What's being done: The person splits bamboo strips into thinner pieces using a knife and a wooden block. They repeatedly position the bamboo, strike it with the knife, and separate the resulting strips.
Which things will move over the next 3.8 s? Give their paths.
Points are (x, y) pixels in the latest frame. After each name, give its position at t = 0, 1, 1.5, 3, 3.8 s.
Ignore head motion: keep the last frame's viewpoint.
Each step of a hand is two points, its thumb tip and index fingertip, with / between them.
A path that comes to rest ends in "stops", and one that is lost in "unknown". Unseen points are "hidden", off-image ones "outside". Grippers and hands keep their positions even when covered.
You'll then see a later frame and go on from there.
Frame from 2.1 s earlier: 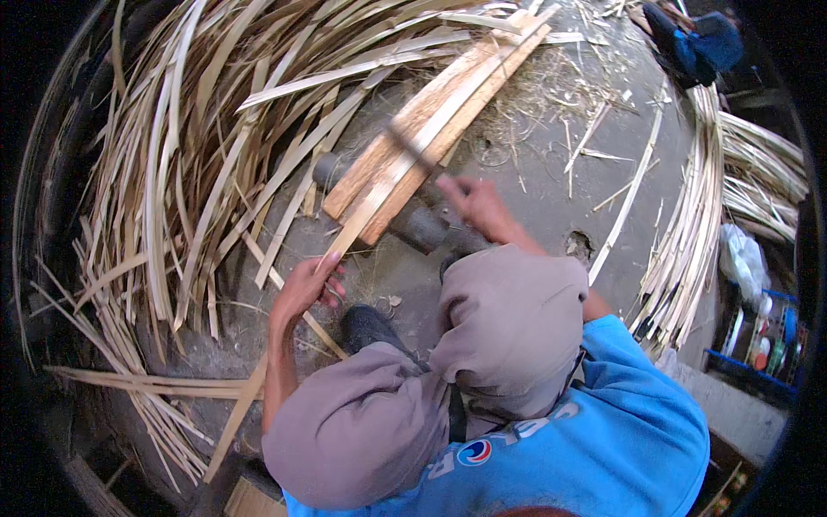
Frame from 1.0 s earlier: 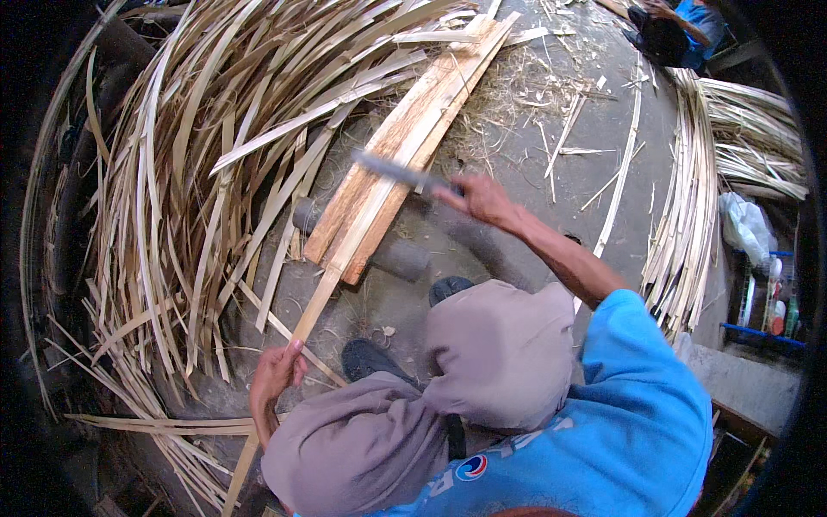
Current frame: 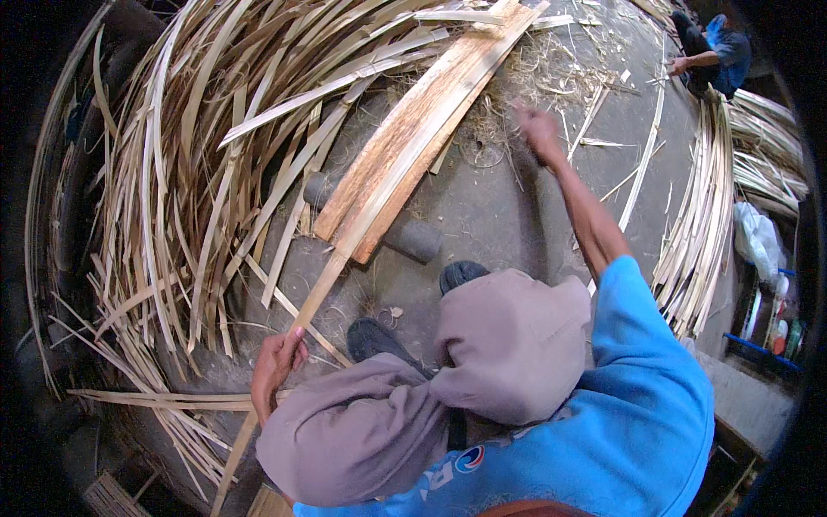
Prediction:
large knife with black handle: (512, 98) (415, 172) (407, 179) (433, 137) (396, 201)
left hand: (299, 331)/(303, 355) (324, 281)/(318, 268) (302, 317)/(295, 300) (312, 319)/(304, 329) (292, 337)/(287, 349)
right hand: (513, 106)/(521, 122) (437, 208)/(455, 207) (444, 183)/(462, 186) (459, 155)/(476, 163) (435, 197)/(451, 189)

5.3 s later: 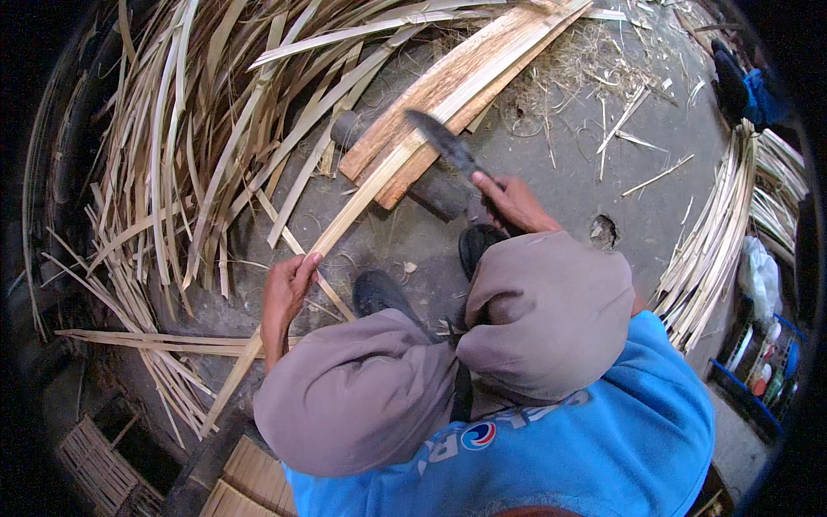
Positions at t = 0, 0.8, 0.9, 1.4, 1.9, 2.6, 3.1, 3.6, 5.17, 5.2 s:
large knife with black handle: (452, 150) (500, 102) (510, 95) (509, 113) (518, 90) (532, 113) (505, 89) (524, 62) (478, 124) (504, 98)
long bamboo strip: (351, 211) (361, 207) (367, 200) (360, 200) (369, 221) (397, 217) (375, 210) (359, 215) (364, 201) (364, 200)
left hand: (315, 255)/(310, 283) (338, 235)/(329, 257) (350, 221)/(338, 240) (316, 243)/(300, 270) (238, 353)/(240, 351) (368, 245)/(355, 254) (334, 254)/(333, 273) (295, 291)/(299, 310) (296, 281)/(297, 308) (288, 289)/(290, 316)
right hand: (479, 173)/(488, 207) (504, 136)/(517, 133) (513, 123)/(526, 128) (509, 131)/(515, 148) (528, 115)/(538, 132) (513, 122)/(512, 133) (510, 109)/(519, 130) (529, 104)/(527, 115) (515, 132)/(532, 147) (524, 126)/(539, 144)

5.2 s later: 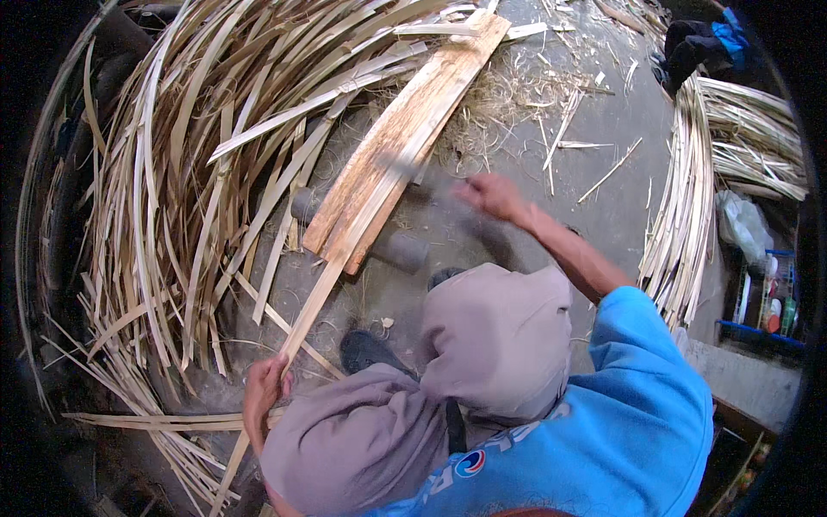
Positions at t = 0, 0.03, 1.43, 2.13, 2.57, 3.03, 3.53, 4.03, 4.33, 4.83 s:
large knife with black handle: (424, 174) (443, 143) (451, 117) (411, 157) (403, 175) (505, 119) (427, 148) (433, 153) (442, 135) (449, 156)
left hand: (284, 352)/(291, 377) (279, 360)/(285, 385) (280, 363)/(265, 351) (299, 299)/(297, 288) (296, 303)/(296, 294) (301, 297)/(311, 328) (307, 313)/(318, 343) (303, 335)/(314, 362) stops
right hand: (458, 174)/(479, 183) (466, 165)/(485, 178) (470, 135)/(487, 147) (436, 180)/(451, 193) (442, 183)/(450, 181) (505, 109)/(498, 136) (448, 174)/(465, 181) (443, 188)/(464, 190) (461, 159)/(479, 162) (477, 156)/(488, 171)

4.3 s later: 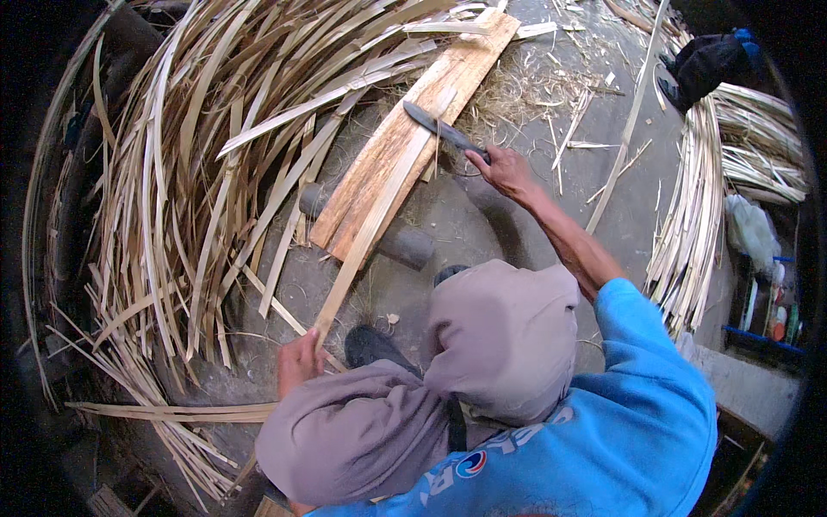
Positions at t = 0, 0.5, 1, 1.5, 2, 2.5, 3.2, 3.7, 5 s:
large knife with black handle: (447, 133) (454, 154) (436, 146) (453, 139) (471, 114) (378, 243) (391, 212) (383, 213) (381, 216)
long bamboo strip: (346, 274) (346, 272) (337, 278) (346, 276) (344, 276) (335, 269) (331, 269) (328, 270) (335, 275)
left hand: (308, 330)/(322, 358) (309, 332)/(319, 356) (334, 285)/(341, 304) (343, 285)/(343, 303) (337, 296)/(333, 310) (329, 289)/(320, 271) (321, 287)/(318, 279) (315, 286)/(317, 284) (322, 290)/(325, 305)
right hand: (466, 157)/(485, 161) (481, 154)/(493, 169) (449, 166)/(464, 184) (468, 153)/(482, 168) (476, 135)/(492, 150) (413, 260)/(432, 251) (431, 208)/(446, 203) (426, 213)/(444, 208) (418, 218)/(439, 209)

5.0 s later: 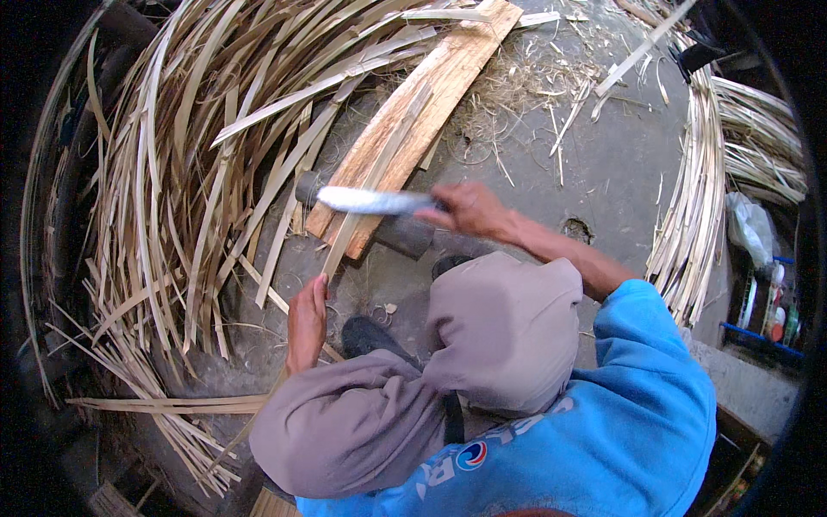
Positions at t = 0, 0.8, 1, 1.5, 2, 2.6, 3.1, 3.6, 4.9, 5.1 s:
large knife with black handle: (382, 202) (443, 111) (419, 129) (379, 227) (467, 112) (425, 152) (438, 136) (457, 114) (378, 248) (400, 178)
long bamboo strip: (333, 261) (339, 264) (336, 263) (318, 258) (316, 260) (341, 264) (337, 267) (335, 262) (349, 270) (347, 264)
left hand: (320, 277)/(323, 292) (326, 296)/(321, 300) (321, 299)/(322, 301) (309, 277)/(301, 264) (308, 283)/(298, 268) (340, 288)/(325, 269) (333, 295)/(320, 277) (330, 291)/(315, 272) (342, 284)/(336, 296) (340, 285)/(333, 297)
right hand: (421, 205)/(442, 197) (458, 127)/(477, 146) (442, 150)/(470, 158) (421, 230)/(436, 227) (470, 142)/(481, 158) (450, 181)/(466, 182) (455, 170)/(473, 174) (467, 143)/(487, 157) (415, 244)/(442, 239) (425, 203)/(448, 206)

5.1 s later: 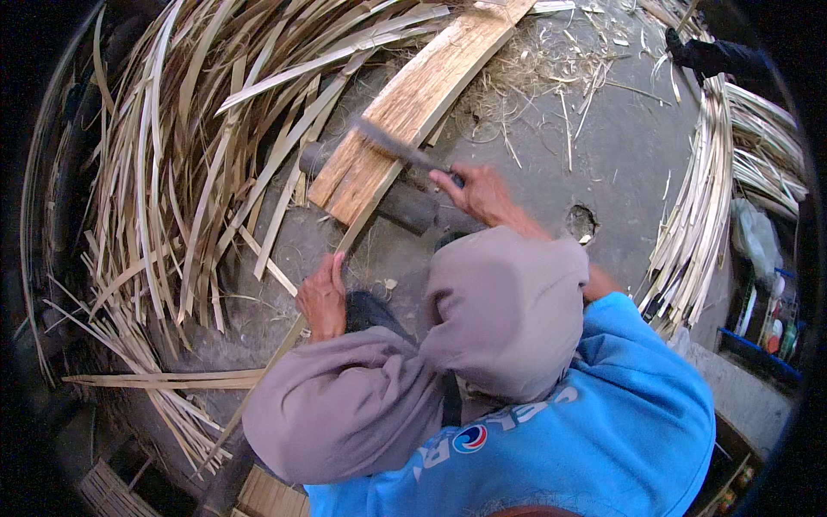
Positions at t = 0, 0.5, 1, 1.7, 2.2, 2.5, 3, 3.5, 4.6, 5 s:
large knife with black handle: (407, 153) (541, 68) (468, 113) (413, 140) (383, 177) (513, 51) (344, 235) (400, 134) (439, 111) (475, 84)
long bamboo strip: (350, 237) (316, 235) (333, 218) (336, 218) (328, 224) (329, 223) (342, 221) (342, 232) (339, 235) (336, 243)
left hand: (342, 257)/(334, 270) (301, 290)/(297, 277) (328, 237)/(319, 212) (324, 239)/(320, 220) (303, 263)/(303, 246) (292, 282)/(288, 264) (329, 268)/(317, 282) (324, 285)/(313, 294) (305, 305)/(298, 316) (314, 279)/(305, 283)
right hand: (432, 178)/(454, 184) (538, 54)/(538, 82) (471, 124)/(477, 146) (441, 168)/(456, 166) (421, 198)/(444, 187) (515, 72)/(529, 90) (383, 251)/(400, 228) (435, 145)/(454, 144) (463, 132)/(480, 137) (482, 108)/(502, 121)

